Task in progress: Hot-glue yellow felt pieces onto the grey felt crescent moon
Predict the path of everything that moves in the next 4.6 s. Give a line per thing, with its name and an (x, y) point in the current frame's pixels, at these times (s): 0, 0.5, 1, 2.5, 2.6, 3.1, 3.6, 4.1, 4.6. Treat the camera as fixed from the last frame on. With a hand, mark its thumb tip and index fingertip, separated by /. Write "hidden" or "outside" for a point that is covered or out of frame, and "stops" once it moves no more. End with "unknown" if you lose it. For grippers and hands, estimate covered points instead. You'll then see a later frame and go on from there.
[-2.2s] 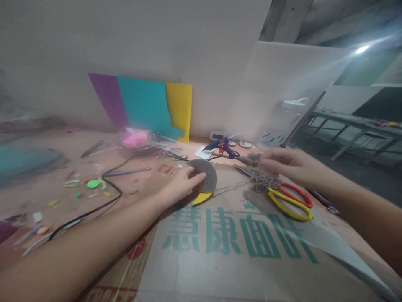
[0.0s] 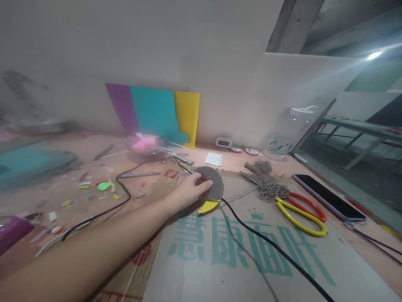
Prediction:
grey and yellow crescent moon: (215, 183) (215, 181) (208, 174) (208, 171) (208, 172) (206, 169) (206, 167) stops
blue hot glue gun: hidden hidden (290, 168) (233, 196) (234, 197) (251, 179) (238, 189) (235, 195) (236, 192)
left hand: (213, 182)/(205, 188) (212, 182)/(206, 187) (205, 171)/(199, 180) (208, 170)/(203, 181) (208, 169)/(202, 180) (204, 168)/(201, 177) (202, 168)/(200, 175) stops

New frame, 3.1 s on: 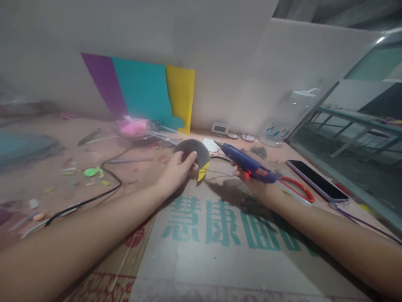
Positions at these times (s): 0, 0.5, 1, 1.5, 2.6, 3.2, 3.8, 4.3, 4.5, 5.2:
blue hot glue gun: (247, 164) (234, 174) (230, 179) (231, 177) (230, 177) (230, 177) (230, 177) (230, 176) (231, 175) (232, 172)
right hand: (229, 170)/(234, 168) (223, 181)/(228, 180) (221, 186)/(226, 185) (221, 184)/(230, 185) (220, 184)/(230, 185) (220, 183)/(230, 185) (220, 183)/(230, 185) (221, 182)/(230, 184) (222, 181)/(230, 182) (222, 179)/(233, 181)

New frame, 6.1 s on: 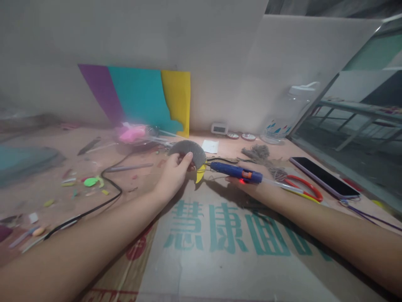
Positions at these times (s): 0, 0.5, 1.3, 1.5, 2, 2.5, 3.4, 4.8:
grey and yellow crescent moon: (198, 154) (197, 153) (197, 154) (197, 154) (200, 158) (201, 158) (201, 157) (208, 165)
blue hot glue gun: (235, 171) (236, 169) (242, 159) (264, 135) (232, 133) (222, 138) stops
left hand: (193, 152)/(192, 163) (193, 152)/(192, 163) (192, 151)/(190, 162) (194, 151)/(191, 164) (198, 156)/(193, 166) (198, 156)/(193, 166) (198, 156)/(194, 166) (206, 164)/(201, 172)
right hand: (225, 177)/(237, 180) (228, 175)/(236, 178) (233, 163)/(237, 171) (253, 140)/(243, 152) (229, 138)/(232, 141) (224, 146)/(228, 146) (215, 175)/(212, 179) (216, 169)/(214, 173)

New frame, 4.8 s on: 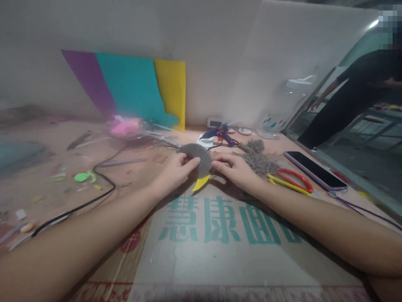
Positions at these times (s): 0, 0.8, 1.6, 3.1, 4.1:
grey and yellow crescent moon: (203, 159) (208, 149) (211, 150) (212, 152) (210, 154)
left hand: (201, 158)/(196, 166) (210, 171)/(210, 169) (212, 174)/(209, 173) (206, 160)/(208, 168) (199, 164)/(197, 163)
right hand: (211, 163)/(210, 167) (224, 145)/(218, 148) (215, 159)/(215, 164) stops

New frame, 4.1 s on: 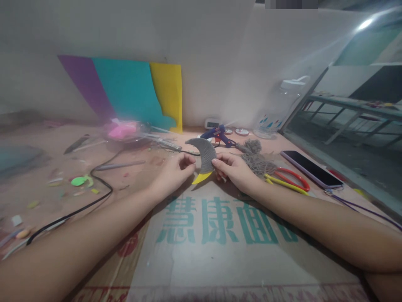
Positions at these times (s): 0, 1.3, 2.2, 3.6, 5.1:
grey and yellow crescent moon: (207, 155) (202, 160) (203, 157) (204, 160) (198, 155)
left hand: (196, 165)/(194, 164) (203, 165)/(194, 175) (205, 167)/(197, 177) (204, 167)/(196, 177) (198, 160)/(191, 171)
right hand: (211, 160)/(212, 165) (210, 165)/(209, 169) (213, 159)/(214, 172) (208, 164)/(214, 173) (207, 170)/(204, 162)

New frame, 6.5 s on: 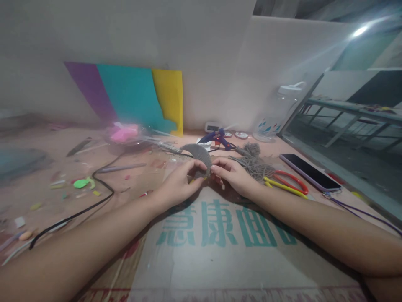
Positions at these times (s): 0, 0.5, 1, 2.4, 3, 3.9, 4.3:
left hand: (204, 177)/(205, 171) (201, 176)/(204, 169) (201, 176)/(204, 170) (201, 165)/(198, 171) (199, 163)/(199, 176) (194, 163)/(190, 161) (193, 165)/(192, 163)

